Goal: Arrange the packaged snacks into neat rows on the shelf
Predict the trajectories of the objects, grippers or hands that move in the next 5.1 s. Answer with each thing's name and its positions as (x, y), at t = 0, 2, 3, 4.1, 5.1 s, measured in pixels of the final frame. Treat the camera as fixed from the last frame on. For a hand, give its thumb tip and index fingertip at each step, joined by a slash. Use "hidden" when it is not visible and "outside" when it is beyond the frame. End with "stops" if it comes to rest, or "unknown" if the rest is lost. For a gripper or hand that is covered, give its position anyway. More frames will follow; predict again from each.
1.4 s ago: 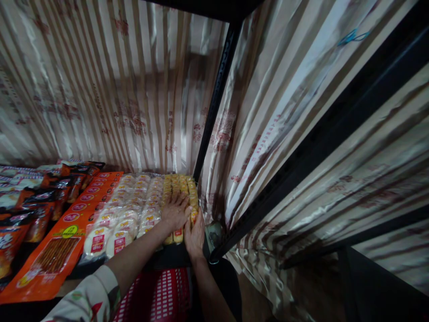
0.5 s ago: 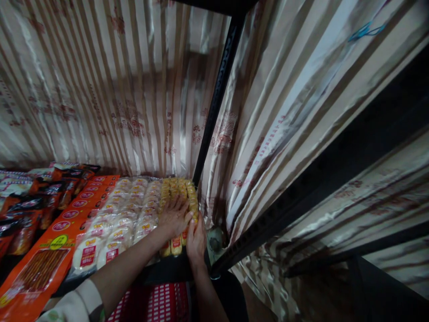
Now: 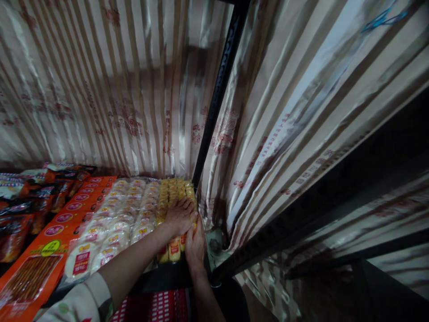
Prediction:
left hand: (195, 213)/(195, 205) (204, 210)/(204, 205) (197, 202)/(195, 204) (183, 196)/(182, 189) (185, 190)/(185, 184)
right hand: (193, 226)/(196, 215) (192, 217)/(195, 210) stops

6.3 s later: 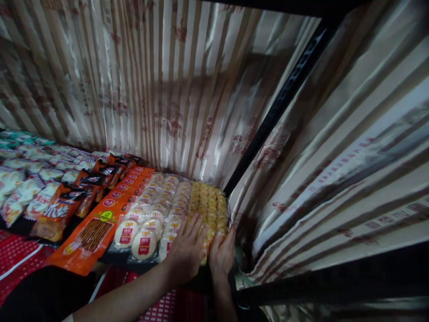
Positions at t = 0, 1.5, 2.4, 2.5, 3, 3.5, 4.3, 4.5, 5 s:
left hand: (205, 248)/(208, 226) (171, 264)/(181, 246) (151, 222)/(153, 207) (151, 224)/(153, 208) (151, 224)/(154, 207) (150, 224)/(152, 207) (135, 272)/(145, 256) (130, 273)/(142, 257) (124, 266)/(130, 247)
right hand: (221, 234)/(232, 226) (191, 247)/(201, 230) (145, 191)/(149, 183) (145, 190)/(148, 183) (156, 185)/(161, 178) (153, 214)/(158, 201) (150, 276)/(154, 258) stops

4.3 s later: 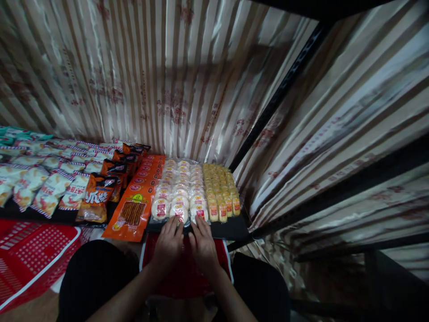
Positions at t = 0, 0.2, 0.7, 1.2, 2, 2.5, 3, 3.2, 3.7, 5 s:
left hand: (180, 233)/(183, 223) (176, 235)/(182, 223) (170, 231)/(170, 218) (166, 224)/(168, 215) (180, 235)/(186, 227) (196, 239)/(200, 230) (193, 236)/(199, 224) (185, 236)/(191, 225) (180, 223)/(182, 211) (169, 200)/(163, 190)
right hand: (192, 234)/(191, 223) (193, 236)/(192, 223) (193, 235)/(192, 223) (180, 228)/(176, 217) (197, 230)/(194, 217) (204, 234)/(201, 222) (203, 235)/(200, 223) (203, 233)/(198, 221) (203, 231)/(198, 219) (180, 217)/(181, 204)

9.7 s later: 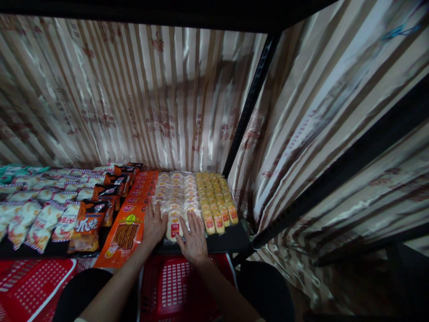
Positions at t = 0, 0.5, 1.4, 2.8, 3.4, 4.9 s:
left hand: (163, 214)/(158, 204) (165, 216)/(160, 206) (168, 222)/(164, 210) (178, 249)/(179, 235) (167, 240)/(162, 227) (165, 212)/(159, 203)
right hand: (179, 235)/(180, 217) (179, 235)/(180, 217) (180, 234)/(182, 216) (188, 249)/(190, 231) (188, 249)/(188, 231) (180, 230)/(181, 214)

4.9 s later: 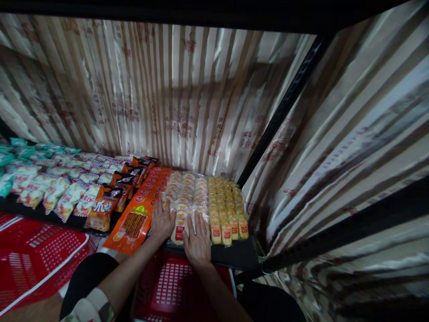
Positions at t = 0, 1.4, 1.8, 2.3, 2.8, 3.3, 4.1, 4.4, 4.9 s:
right hand: (185, 231)/(188, 216) (182, 231)/(188, 216) (182, 232)/(188, 216) (183, 232)/(188, 216) (185, 232)/(188, 216) (188, 245)/(191, 228) (223, 255)/(226, 238) (223, 255)/(224, 239) (235, 235)/(242, 223)

